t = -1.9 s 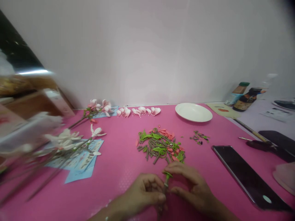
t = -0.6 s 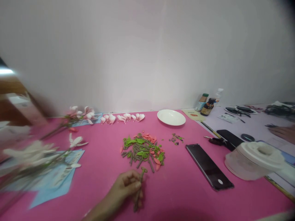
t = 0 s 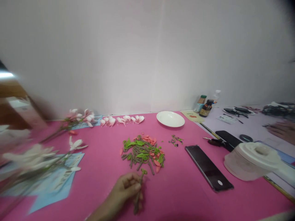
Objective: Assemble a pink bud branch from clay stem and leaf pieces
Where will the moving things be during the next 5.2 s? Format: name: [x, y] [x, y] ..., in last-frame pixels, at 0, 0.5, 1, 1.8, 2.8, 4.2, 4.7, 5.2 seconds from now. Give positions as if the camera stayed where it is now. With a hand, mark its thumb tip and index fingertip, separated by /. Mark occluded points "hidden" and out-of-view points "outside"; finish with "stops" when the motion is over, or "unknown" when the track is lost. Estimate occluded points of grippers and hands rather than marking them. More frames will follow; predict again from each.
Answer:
brown stem with green flower base: [140, 191] [139, 184] [139, 183] [139, 184] [139, 182] [138, 183] [137, 181] [137, 179]
left hand: [141, 184]/[139, 185] [140, 181]/[137, 179] [140, 181]/[138, 179] [140, 181]/[138, 179] [139, 180]/[138, 178] [140, 179]/[138, 177] stops

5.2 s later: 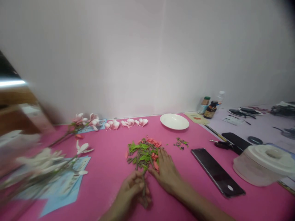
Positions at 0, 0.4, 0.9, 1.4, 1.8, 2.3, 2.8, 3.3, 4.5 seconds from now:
brown stem with green flower base: [144, 184] [141, 181] [131, 175] [128, 174] [129, 174] [131, 175] [133, 178] [130, 170] [135, 170]
left hand: [146, 182]/[143, 180] [140, 176]/[138, 176] [131, 169]/[129, 171] [127, 168]/[125, 169] [129, 168]/[127, 170] [132, 170]/[130, 171] [133, 171]/[131, 171] [130, 165]/[129, 164] [135, 169]/[133, 169]
right hand: [150, 168]/[159, 151] [162, 166]/[160, 154] [149, 160]/[146, 154] [147, 162]/[145, 165] [144, 162]/[142, 161] [145, 164]/[146, 163] [145, 164]/[146, 164] [148, 163]/[146, 165] [147, 162]/[144, 161]

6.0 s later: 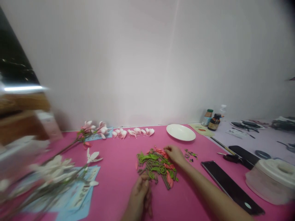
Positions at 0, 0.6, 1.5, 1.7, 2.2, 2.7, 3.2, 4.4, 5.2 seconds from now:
brown stem with green flower base: [149, 184] [151, 184] [158, 194] [159, 196] [160, 198] [161, 199] [160, 196] [155, 187] [155, 193]
pink petal piece: [165, 150] [163, 148] [165, 185] [165, 187] [165, 191] [164, 192] [164, 188] [154, 173] [154, 180]
pink petal piece: hidden hidden hidden hidden hidden hidden [169, 174] [171, 180] [165, 191]
left hand: [149, 179]/[151, 181] [150, 179]/[150, 181] [157, 189]/[158, 198] [158, 191]/[159, 199] [160, 193]/[162, 203] [160, 194]/[163, 205] [158, 192]/[159, 201] [152, 186]/[155, 189] [154, 191]/[157, 200]
right hand: [164, 147]/[164, 149] [163, 147]/[165, 150] [164, 183]/[168, 188] [165, 184]/[167, 189] [166, 186]/[167, 192] [165, 188]/[168, 194] [167, 182]/[166, 184] [171, 172]/[173, 183] [163, 192]/[163, 192]

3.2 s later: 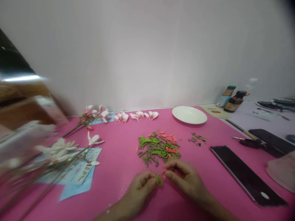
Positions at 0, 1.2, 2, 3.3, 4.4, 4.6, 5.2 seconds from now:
brown stem with green flower base: [158, 181] [152, 173] [153, 179] [156, 182] [151, 173] [151, 174] [152, 176]
pink petal piece: [163, 174] [153, 159] [152, 166] [155, 170] [145, 169] [146, 172] [148, 179]
pink petal piece: [170, 160] [172, 166] [164, 177] [164, 178] [154, 162] [153, 162] [152, 164]
left hand: [156, 177]/[157, 184] [150, 171]/[153, 174] [151, 177]/[155, 185] [153, 180]/[157, 190] [150, 174]/[154, 178] [151, 175]/[155, 178] [152, 180]/[156, 180]
right hand: [167, 168]/[166, 169] [172, 158]/[174, 168] [162, 178]/[162, 177] [165, 183]/[163, 185] [176, 165]/[176, 169] [174, 167]/[175, 171] [178, 161]/[173, 160]

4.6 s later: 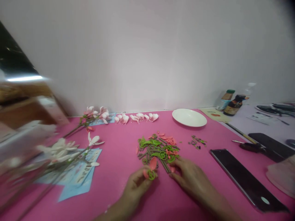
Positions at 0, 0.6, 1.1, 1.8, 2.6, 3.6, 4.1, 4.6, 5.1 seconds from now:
brown stem with green flower base: [151, 176] [152, 178] [153, 181] [154, 181] [155, 184] [157, 190] [158, 192] stops
pink petal piece: [146, 174] [148, 181] [151, 188] [153, 189] [153, 190] [158, 202] [162, 206] [165, 205] [166, 202]
pink petal piece: [153, 164] [152, 166] [152, 169] [154, 169] [156, 172] [157, 179] [157, 181] [158, 181] [161, 184]
pink petal piece: [172, 169] [173, 163] [169, 174] [164, 182] [164, 184] [166, 187] [169, 187] stops
left hand: [151, 177]/[154, 180] [151, 182]/[156, 182] [153, 186]/[158, 185] [153, 186]/[158, 189] [154, 188]/[159, 194] [157, 189]/[163, 196] [159, 191]/[163, 197] stops
right hand: [174, 170]/[175, 174] [177, 163]/[173, 162] [169, 177]/[168, 179] [171, 186]/[169, 191] [171, 188]/[169, 194] [172, 191]/[165, 192] [175, 188]/[169, 175] outside/[164, 168] [168, 213]/[161, 179]

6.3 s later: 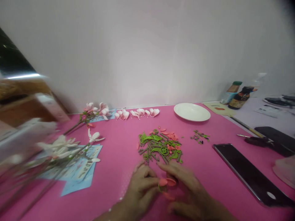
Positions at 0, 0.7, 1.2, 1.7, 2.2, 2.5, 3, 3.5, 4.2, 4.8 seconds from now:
brown stem with green flower base: [161, 187] [160, 187] [158, 185] [157, 184] [158, 186] [158, 186] [154, 181] [155, 181] [162, 183] [171, 186]
pink petal piece: [169, 196] [168, 194] [165, 192] [164, 188] [165, 188] [165, 188] [161, 185] [161, 184] [169, 178] [179, 162]
pink petal piece: [163, 182] [165, 185] [162, 182] [162, 182] [164, 181] [164, 181] [160, 180] [160, 181] [166, 171] [175, 159]
pink petal piece: [171, 182] [172, 184] [169, 182] [168, 181] [170, 182] [171, 183] [165, 178] [165, 177] [170, 170] [178, 157]
left hand: [160, 186]/[168, 185] [162, 189]/[169, 190] [160, 187]/[164, 189] [159, 184]/[164, 186] [160, 187]/[166, 193] [161, 187]/[168, 189] [156, 181]/[161, 182] [158, 181]/[162, 180] [163, 189]/[170, 191] [163, 194]/[171, 195]
right hand: [168, 211]/[163, 166] [168, 208]/[161, 181] [167, 197]/[167, 180] [168, 190]/[163, 177] [174, 188]/[166, 176] [172, 186]/[168, 181] [172, 182]/[171, 184] [164, 184]/[169, 186] [173, 168]/[169, 170] [180, 153]/[182, 167]

